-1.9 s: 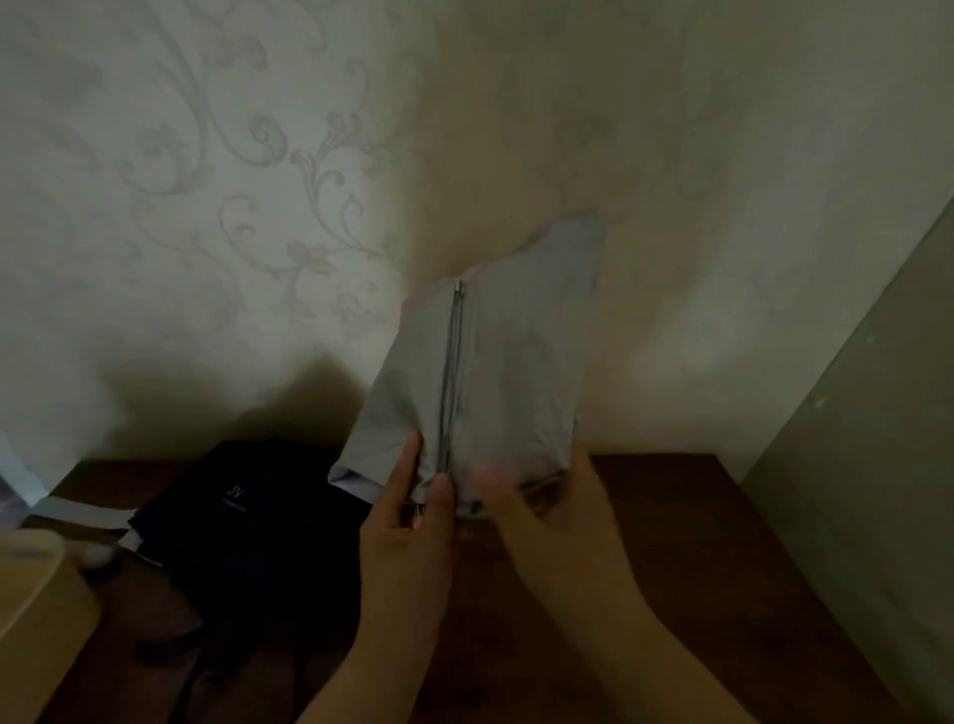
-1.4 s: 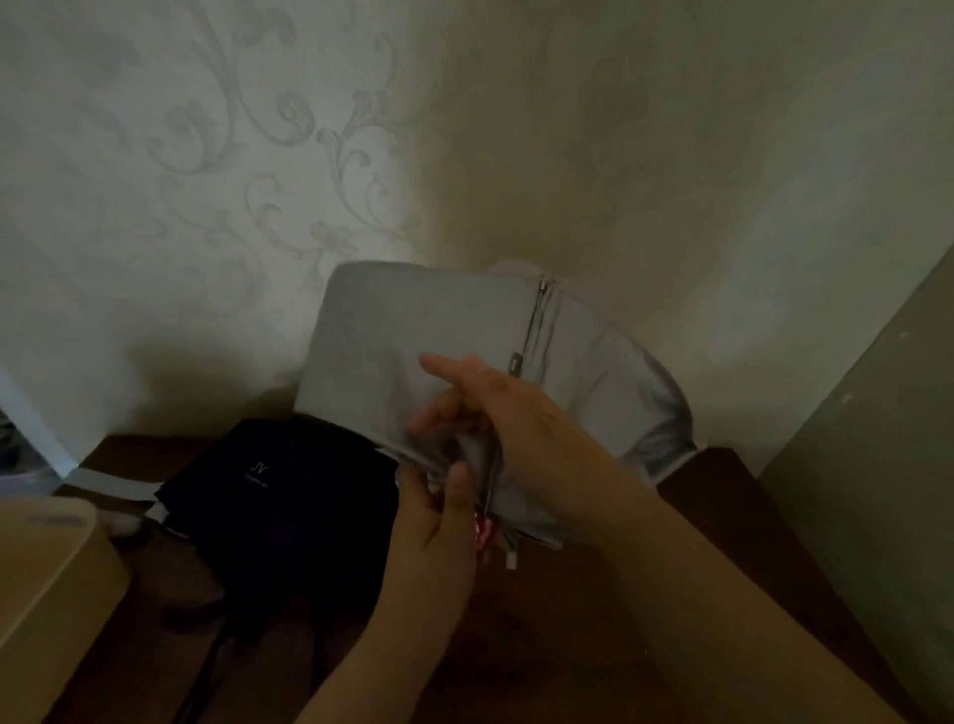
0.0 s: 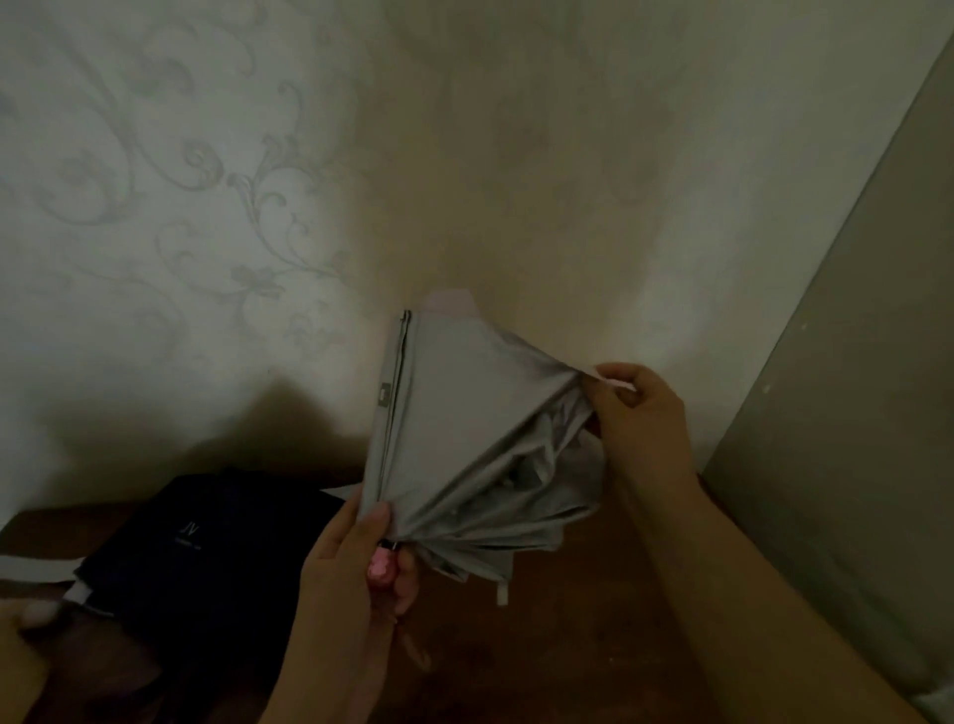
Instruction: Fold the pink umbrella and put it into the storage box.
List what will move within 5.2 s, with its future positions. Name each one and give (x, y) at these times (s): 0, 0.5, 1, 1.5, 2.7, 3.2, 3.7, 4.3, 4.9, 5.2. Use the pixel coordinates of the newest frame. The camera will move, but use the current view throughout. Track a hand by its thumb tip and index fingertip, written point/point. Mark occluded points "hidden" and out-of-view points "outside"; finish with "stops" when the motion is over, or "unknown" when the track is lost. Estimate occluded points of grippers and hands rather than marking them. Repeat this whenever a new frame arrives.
pink and silver folding umbrella: (444, 440) (427, 441) (398, 408) (387, 374) (423, 408) (420, 420) (416, 432) (415, 430) (414, 410) (413, 413)
left hand: (393, 509)/(404, 497) (371, 504)/(378, 480) (367, 472)/(358, 436) (355, 466)/(320, 417) (383, 483)/(369, 440) unknown
right hand: (582, 372)/(585, 379) (603, 322)/(554, 329) (477, 447)/(472, 426) (515, 413)/(516, 381) unknown

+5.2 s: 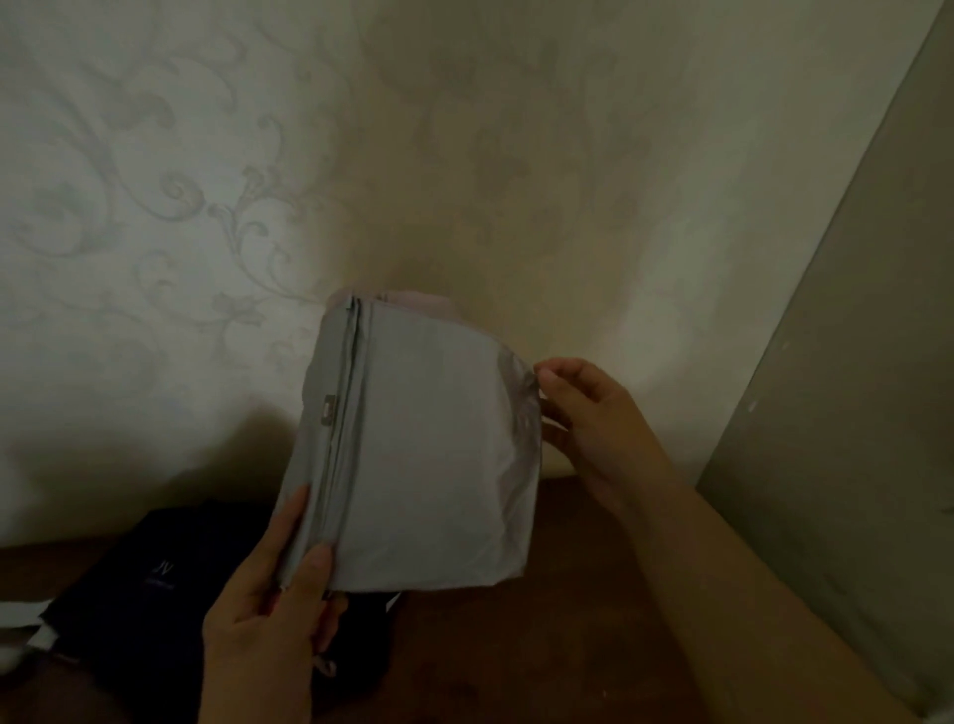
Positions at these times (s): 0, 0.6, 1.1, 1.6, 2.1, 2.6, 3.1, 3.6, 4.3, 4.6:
pink and silver folding umbrella: (391, 448) (391, 452) (400, 461) (390, 462) (431, 478) (458, 470) (429, 450) (423, 453) (410, 449) (403, 455)
left hand: (320, 536)/(304, 493) (313, 541)/(300, 496) (345, 535)/(332, 489) (337, 557)/(388, 542) (404, 537)/(277, 473) (392, 545)/(397, 504) (355, 524)/(365, 484) (342, 528)/(346, 488) (328, 513)/(356, 525) (319, 512)/(343, 530)
right hand: (535, 375)/(530, 376) (563, 355)/(550, 323) (409, 592)/(420, 512) (413, 529)/(359, 493) (400, 518)/(365, 524) (427, 473)/(398, 432) (541, 479)/(568, 483) (506, 469)/(495, 454) (559, 520)/(530, 539) (544, 536)/(507, 546)

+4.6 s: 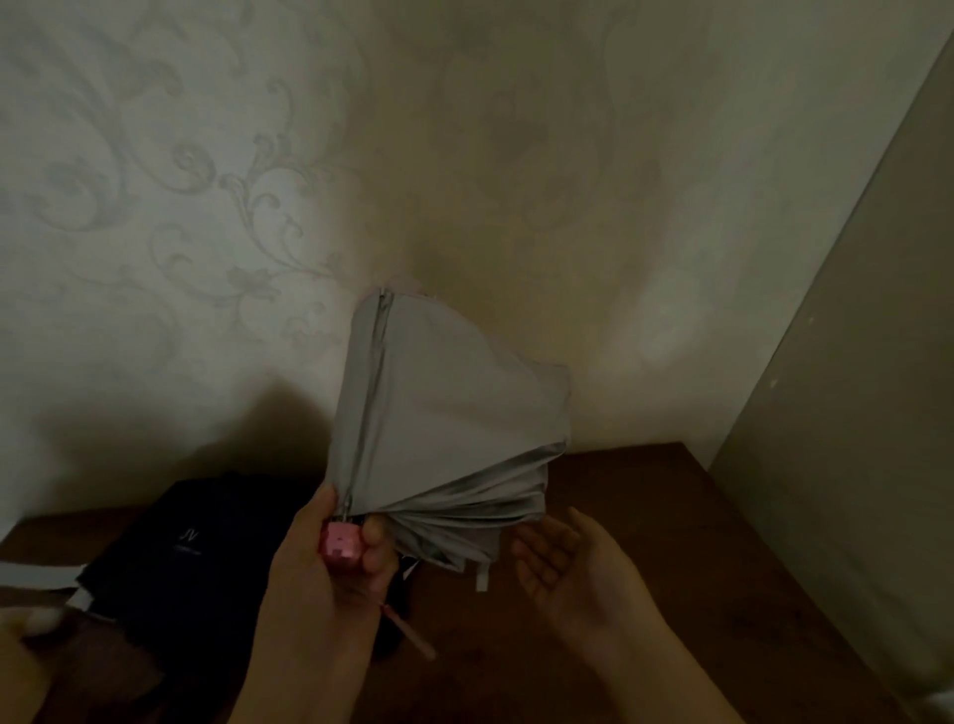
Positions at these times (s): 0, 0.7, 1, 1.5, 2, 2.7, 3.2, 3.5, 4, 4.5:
pink and silver folding umbrella: (420, 425) (433, 429) (455, 432) (478, 443) (477, 460) (462, 477) (453, 477) (456, 471) (453, 443) (437, 277)
left hand: (337, 480)/(361, 497) (447, 520)/(413, 460) (480, 545)/(381, 443) (467, 520)/(461, 510) (433, 543)/(443, 541) (420, 547)/(416, 574) (412, 547)/(409, 577) (394, 527)/(388, 554) (380, 532)/(392, 528) (344, 358)/(364, 371)
right hand: (560, 508)/(523, 518) (398, 443)/(425, 463) (440, 458)/(448, 440) (437, 469)/(457, 444) (551, 401)/(552, 377) (581, 398)/(562, 350) (560, 405)/(563, 398) (567, 402)/(571, 399) (567, 370)/(544, 332) (574, 179)/(594, 210)

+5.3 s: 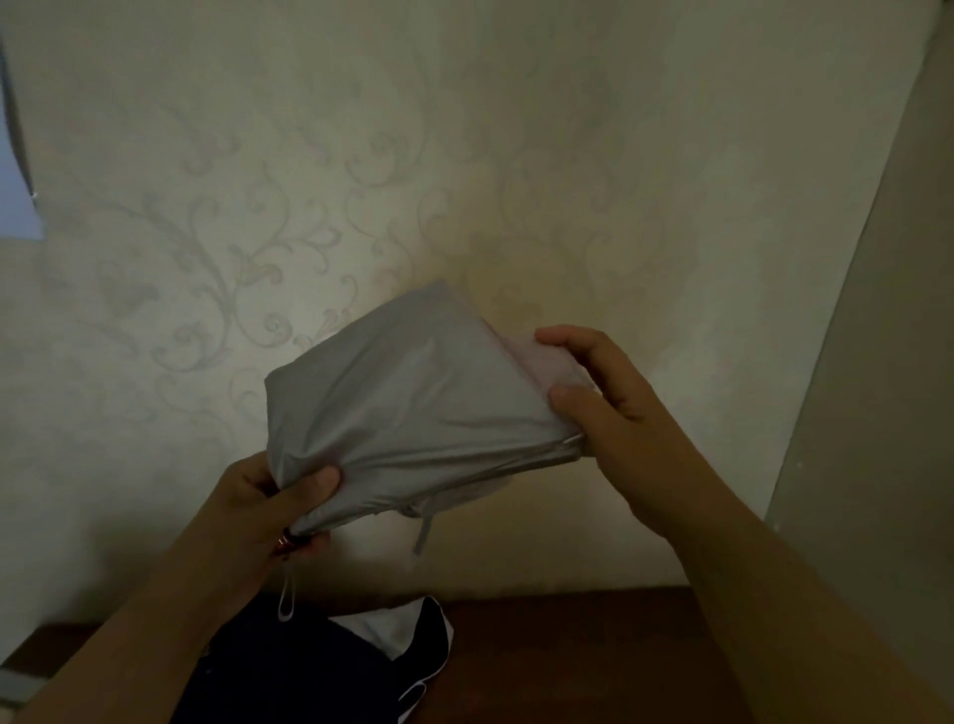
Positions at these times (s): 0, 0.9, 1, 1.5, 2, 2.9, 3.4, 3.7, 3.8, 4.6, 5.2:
pink and silver folding umbrella: (422, 418) (416, 414) (408, 415) (397, 413) (394, 420) (381, 420) (363, 424) (368, 430) (368, 431) (369, 442) (464, 450)
left hand: (337, 500)/(323, 509) (331, 499)/(314, 512) (319, 500)/(305, 513) (340, 465)/(319, 495) (320, 483)/(310, 512) (300, 484)/(298, 512) (286, 486)/(290, 517) (282, 493)/(293, 518) (278, 496)/(292, 517) (306, 483)/(303, 512) (426, 515)/(428, 522)
right hand: (555, 385)/(532, 337) (543, 386)/(552, 396) (538, 389)/(543, 401) (527, 386)/(515, 345) (501, 387)/(506, 374) (505, 376)/(491, 362) (519, 378)/(510, 370) (505, 385)/(493, 376) (504, 388)/(491, 389) (503, 431)/(498, 474) (517, 396)/(516, 392)

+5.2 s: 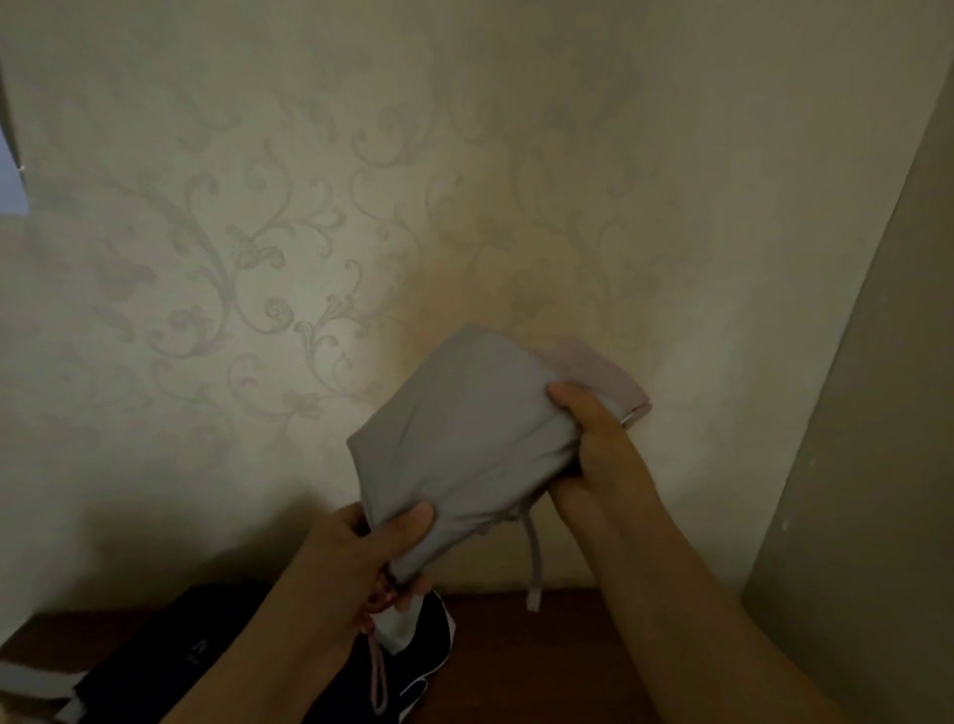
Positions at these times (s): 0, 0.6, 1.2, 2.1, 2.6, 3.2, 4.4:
pink and silver folding umbrella: (477, 445) (451, 416) (495, 434) (516, 415) (525, 406) (517, 408) (539, 412)
left hand: (438, 514)/(439, 521) (430, 470)/(388, 528) (464, 493)/(467, 512) (483, 483)/(510, 479) (509, 468)/(530, 500) (518, 463)/(525, 473) (562, 498)/(504, 424)
right hand: (534, 388)/(531, 384) (544, 353)/(564, 337) (549, 352)/(552, 343) (548, 328)/(564, 314) (564, 323)/(557, 272) (548, 325)/(569, 311) (543, 333)/(559, 306)

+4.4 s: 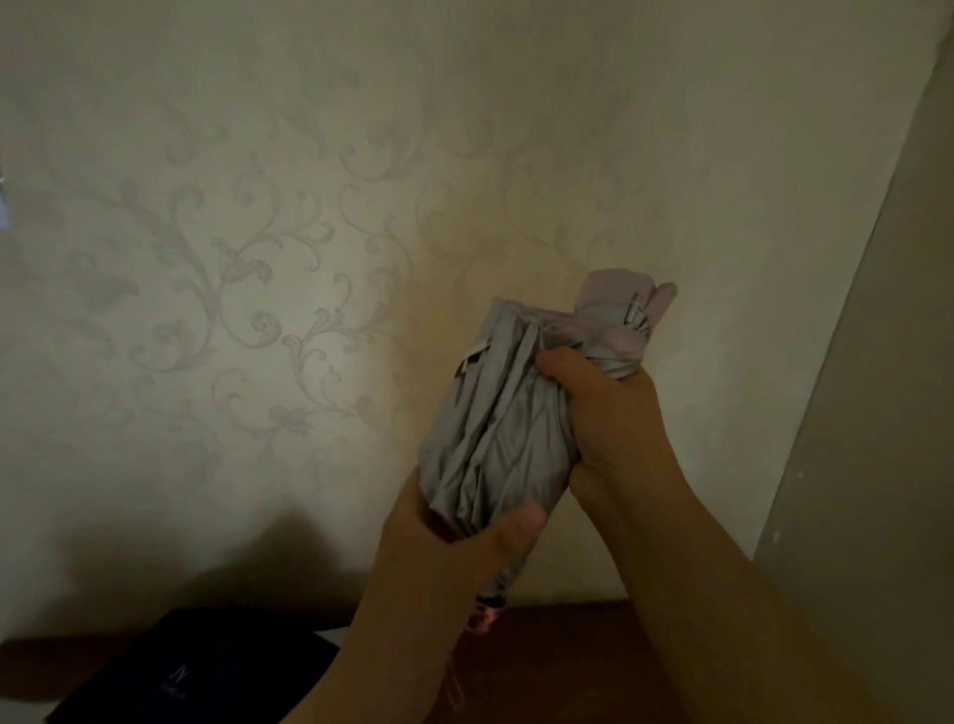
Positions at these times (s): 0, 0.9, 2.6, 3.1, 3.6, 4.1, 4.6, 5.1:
pink and silver folding umbrella: (529, 433) (525, 447) (523, 467) (523, 471) (526, 472) (485, 467) (465, 485) (439, 516)
left hand: (552, 525)/(494, 444) (528, 499)/(550, 569) (534, 487)/(537, 505) (544, 513)/(505, 421) (539, 512)/(523, 415) (497, 501)/(483, 417) (454, 520)/(472, 426) (395, 519)/(473, 453)
right hand: (533, 351)/(549, 325) (514, 357)/(505, 344) (489, 400)/(502, 362) (498, 412)/(507, 425) (498, 398)/(504, 380) (495, 462)/(489, 450) (524, 486)/(505, 493) (499, 512)/(498, 526)

